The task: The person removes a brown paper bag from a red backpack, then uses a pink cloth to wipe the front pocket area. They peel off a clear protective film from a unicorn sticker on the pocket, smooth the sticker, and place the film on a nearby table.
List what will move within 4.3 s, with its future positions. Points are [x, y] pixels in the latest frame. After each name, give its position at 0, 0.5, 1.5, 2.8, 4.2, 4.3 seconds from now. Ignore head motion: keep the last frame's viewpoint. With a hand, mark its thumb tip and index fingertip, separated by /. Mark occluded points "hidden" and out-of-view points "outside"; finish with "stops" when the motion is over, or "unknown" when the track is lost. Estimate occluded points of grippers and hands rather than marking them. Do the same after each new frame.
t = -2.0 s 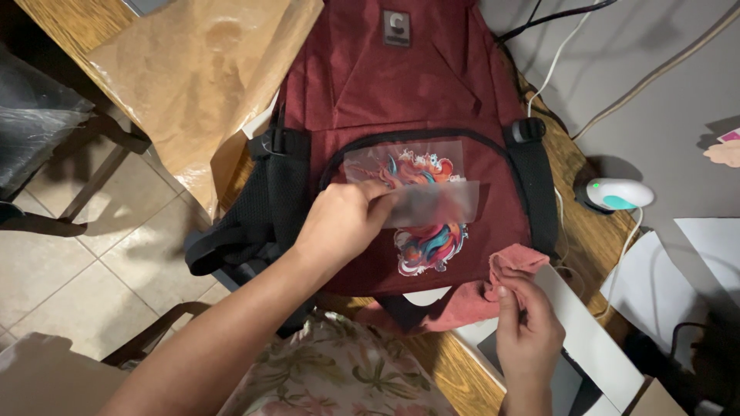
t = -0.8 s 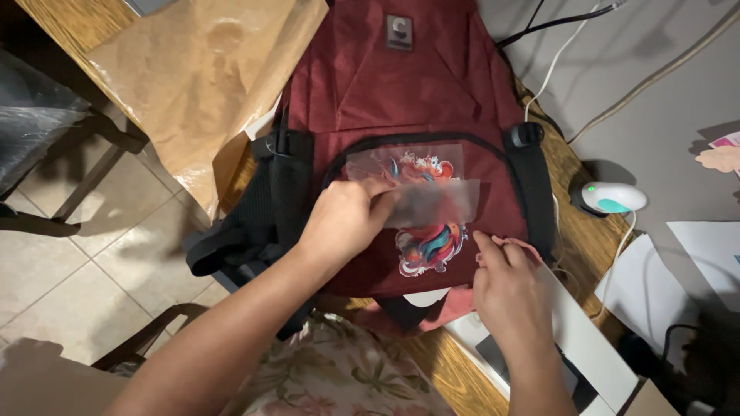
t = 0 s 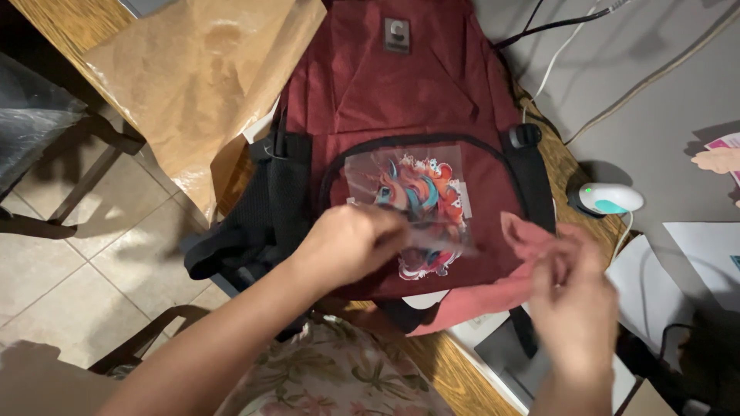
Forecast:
clear transfer film: [407, 206] [403, 210] [403, 213] [400, 212] [398, 190] [400, 190]
pink cloth: [503, 287] [486, 254] [460, 269] [458, 268] [405, 275] [405, 276]
left hand: [398, 239]/[405, 225] [406, 271]/[406, 248] [391, 260]/[400, 253] [379, 267]/[384, 260] [370, 273]/[373, 269] [370, 274]/[372, 266]
right hand: [545, 262]/[559, 227] [458, 228]/[457, 220] [443, 194]/[447, 191] [446, 218]/[444, 210] [372, 213]/[365, 216] [370, 219]/[362, 223]

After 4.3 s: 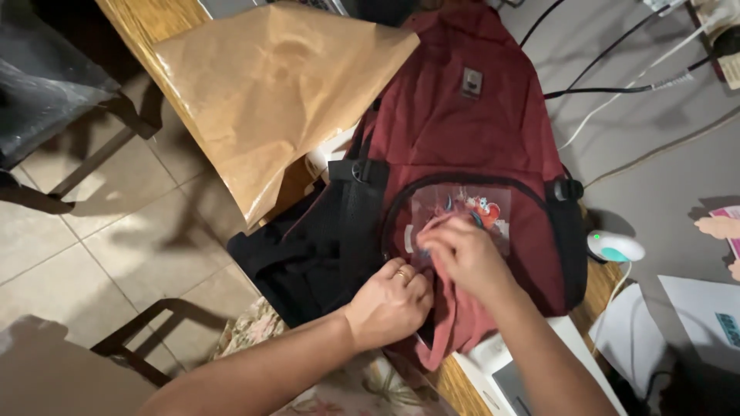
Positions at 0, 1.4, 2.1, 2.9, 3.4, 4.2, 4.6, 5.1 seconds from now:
clear transfer film: [460, 222] [448, 237] [463, 249] [482, 236] [482, 232] [482, 227] stops
pink cloth: [457, 303] [481, 297] [501, 354] [464, 368] stops
left hand: [423, 297]/[424, 289] [424, 295]/[428, 282] [450, 298]/[474, 284] [467, 238]/[458, 231] [464, 224]/[456, 218] [462, 214]/[458, 208] [462, 211]/[457, 209] [468, 210]/[458, 203]
right hand: [427, 244]/[418, 247] [494, 209]/[490, 199] [559, 342]/[555, 332] [489, 341]/[500, 317] stops

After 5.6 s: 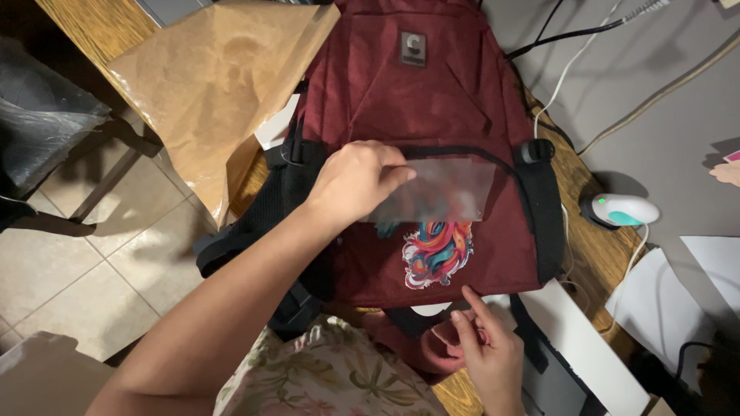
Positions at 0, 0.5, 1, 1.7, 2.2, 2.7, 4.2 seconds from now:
clear transfer film: [431, 190] [429, 187] [429, 185] [428, 179] [427, 176] [425, 173] [425, 156]
left hand: [411, 173]/[404, 169] [410, 169]/[403, 167] [409, 165]/[404, 161] [408, 158]/[403, 156] [409, 152]/[403, 151] [409, 147]/[404, 147] [407, 123]/[402, 128]

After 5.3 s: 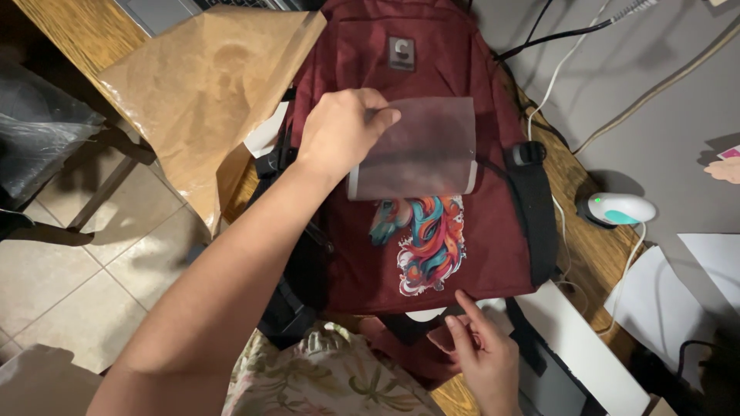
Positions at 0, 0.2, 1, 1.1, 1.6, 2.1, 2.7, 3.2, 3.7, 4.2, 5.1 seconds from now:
clear transfer film: [415, 149] [414, 147] [414, 137] [414, 137] [414, 131] [414, 128] [415, 124] [413, 120] [413, 117] [419, 103] [446, 236]
pink cloth: [424, 357] [424, 357] [421, 356] [422, 355] [422, 355] [422, 355] [423, 354] [424, 356] [423, 355] [423, 356] [447, 345]
left hand: [394, 112]/[389, 116] [393, 110]/[387, 114] [392, 98]/[387, 104] [392, 97]/[388, 103] [394, 88]/[390, 97] [396, 83]/[391, 93] [396, 78]/[391, 88] [394, 72]/[389, 81] [395, 71]/[389, 81] [395, 53]/[391, 61] [430, 296]/[446, 282]
right hand: [452, 323]/[460, 295] [452, 323]/[459, 294] [452, 323]/[460, 294] [452, 323]/[460, 294] [452, 322]/[459, 293] [451, 322]/[460, 293] [451, 323]/[459, 294] [452, 323]/[460, 294] [451, 324]/[460, 295] [451, 324]/[459, 296] [477, 328]/[484, 307]

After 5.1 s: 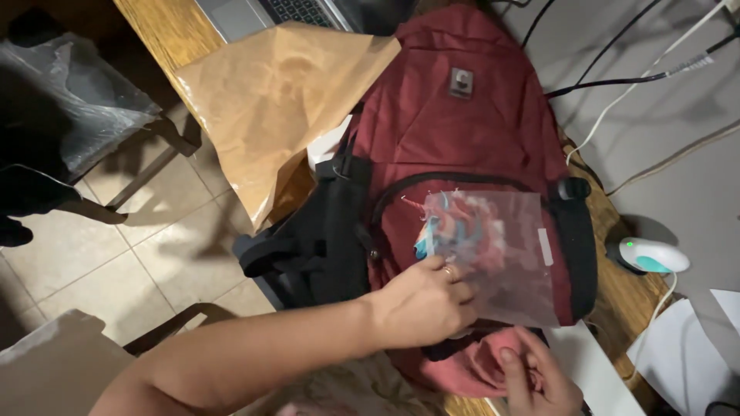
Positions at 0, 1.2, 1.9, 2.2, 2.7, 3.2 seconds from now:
clear transfer film: [490, 257] [489, 272] stops
left hand: [469, 313]/[486, 302] [414, 197]/[421, 204] [397, 201]/[408, 205] [393, 193]/[410, 194] [383, 200]/[392, 201] [381, 199]/[393, 204]

